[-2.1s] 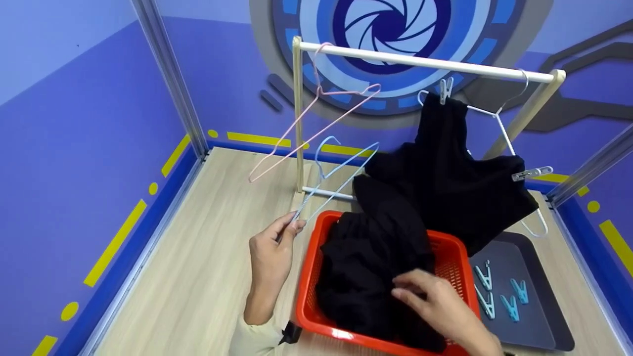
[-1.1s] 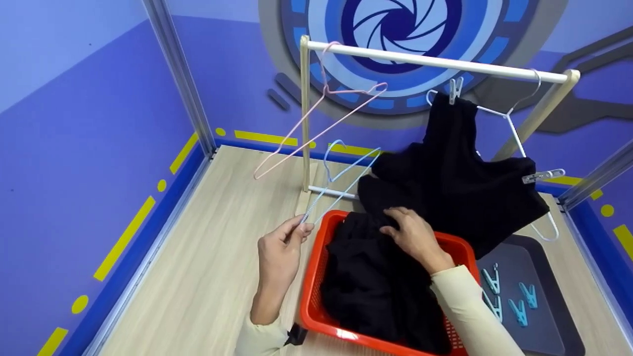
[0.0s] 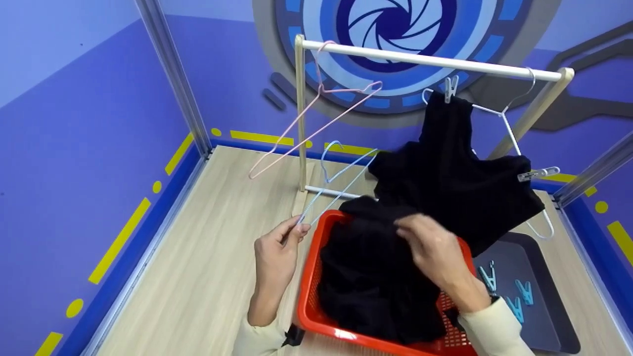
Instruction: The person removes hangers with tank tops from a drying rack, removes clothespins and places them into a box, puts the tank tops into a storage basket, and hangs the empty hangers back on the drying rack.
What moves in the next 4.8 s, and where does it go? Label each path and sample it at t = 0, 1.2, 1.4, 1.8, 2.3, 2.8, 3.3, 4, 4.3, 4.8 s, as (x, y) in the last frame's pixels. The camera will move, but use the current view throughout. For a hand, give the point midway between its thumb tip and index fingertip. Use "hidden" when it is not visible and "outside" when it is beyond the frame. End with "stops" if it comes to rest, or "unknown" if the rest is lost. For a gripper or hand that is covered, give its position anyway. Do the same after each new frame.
light blue wire hanger: (335, 182) (336, 181) (334, 181) (333, 180) (332, 180) (334, 181) (334, 180) (333, 180) (336, 176) (342, 152)
black tank top: (378, 269) (376, 277) (376, 277) (375, 272) (369, 282) (365, 284) (378, 283) stops
left hand: (306, 225) (306, 224) (306, 224) (304, 223) (303, 223) (305, 224) (306, 224) (305, 223) (306, 218) (311, 196)
right hand: (400, 231) (373, 225) (377, 223) (388, 215) (382, 254) (374, 279) (440, 257) (470, 273) stops

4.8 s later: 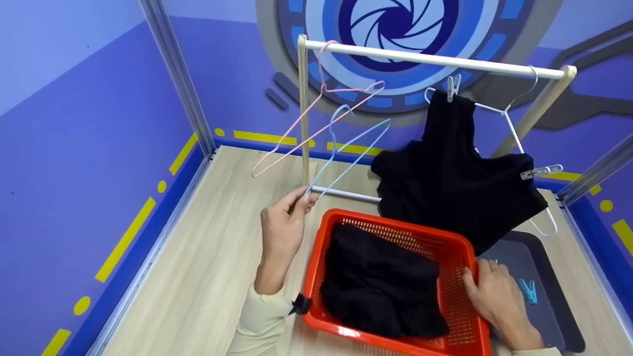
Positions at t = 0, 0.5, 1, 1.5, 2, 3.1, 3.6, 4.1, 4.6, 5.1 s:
light blue wire hanger: (344, 151) (353, 121) (351, 102) (347, 96) (346, 107) (345, 110) (343, 110) (344, 111) (343, 110) (339, 114)
left hand: (314, 195) (321, 160) (322, 136) (322, 127) (323, 133) (324, 134) (317, 133) (317, 137) (320, 144) (354, 162)

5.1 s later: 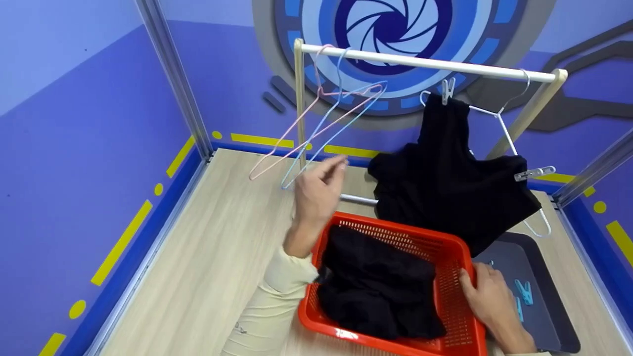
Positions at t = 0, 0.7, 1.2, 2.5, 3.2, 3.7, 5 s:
black tank top: (456, 187) (456, 187) (456, 187) (448, 183) (438, 181) (422, 175) (404, 175)
white wire hanger: (500, 123) (500, 123) (500, 123) (501, 123) (491, 123) (469, 117) (435, 110)
gray clothespin: (447, 91) (447, 91) (447, 91) (447, 91) (449, 87) (442, 85) (474, 109)
gray clothespin: (534, 173) (534, 173) (534, 173) (534, 173) (510, 175) (477, 170) (382, 132)
left hand: (349, 164) (418, 197) (460, 206) (522, 197) (500, 192) (473, 194) (369, 155)

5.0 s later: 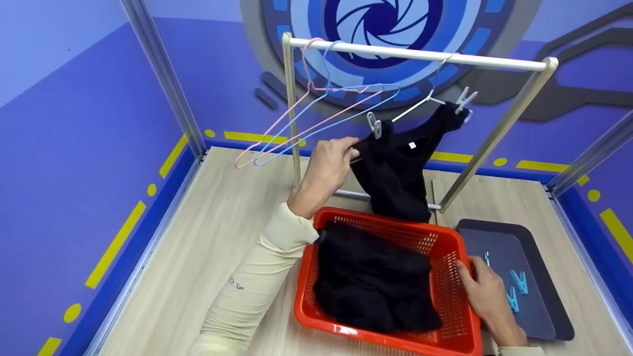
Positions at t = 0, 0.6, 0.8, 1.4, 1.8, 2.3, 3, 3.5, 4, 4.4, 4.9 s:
black tank top: (398, 168) (392, 163) (385, 158) (383, 163) (381, 186) (390, 200) (391, 218) (389, 223) stops
white wire hanger: (426, 102) (425, 93) (422, 85) (427, 89) (415, 125) (415, 173) (400, 204) (396, 210) stops
gray clothespin: (465, 100) (472, 98) (476, 91) (489, 93) (481, 132) (479, 189) (462, 225) (458, 229) stops
gray clothespin: (375, 126) (364, 112) (358, 106) (354, 112) (342, 143) (347, 180) (340, 206) (337, 210) stops
left hand: (362, 150) (348, 136) (342, 130) (337, 135) (327, 164) (331, 196) (326, 218) (324, 224) stops
right hand: (461, 263) (461, 263) (461, 263) (461, 262) (461, 263) (461, 263) (462, 263) (462, 264) (464, 265) (478, 260) (469, 231)

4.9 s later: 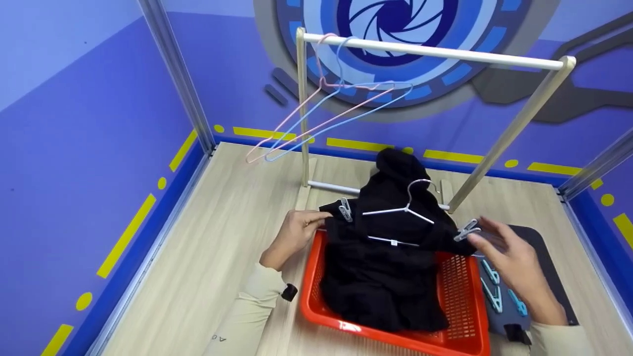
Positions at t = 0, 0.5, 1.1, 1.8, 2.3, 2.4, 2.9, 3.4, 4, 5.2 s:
gray clothespin: (467, 230) (466, 234) (465, 237) (485, 233) (515, 227) (517, 228) (521, 242) (520, 249) (515, 255) hidden
right hand: (479, 232) (473, 238) (473, 242) (492, 239) (513, 233) (515, 233) (520, 245) (524, 253) (521, 257) (498, 222)

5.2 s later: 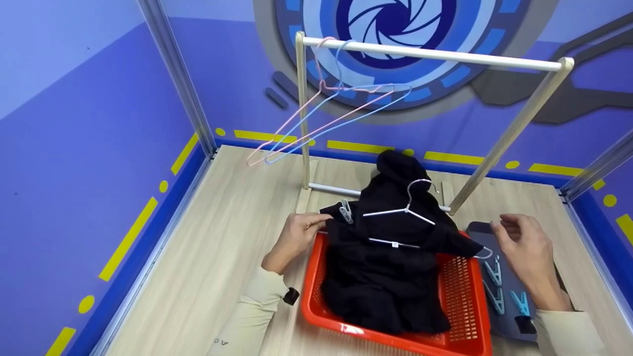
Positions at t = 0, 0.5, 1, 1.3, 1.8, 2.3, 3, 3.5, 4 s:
black tank top: (399, 222) (398, 222) (388, 218) (394, 194) (401, 197) stops
right hand: (499, 223) (456, 224) (396, 233) (372, 224) (353, 209) (345, 212) (346, 217) (348, 217) (351, 222)

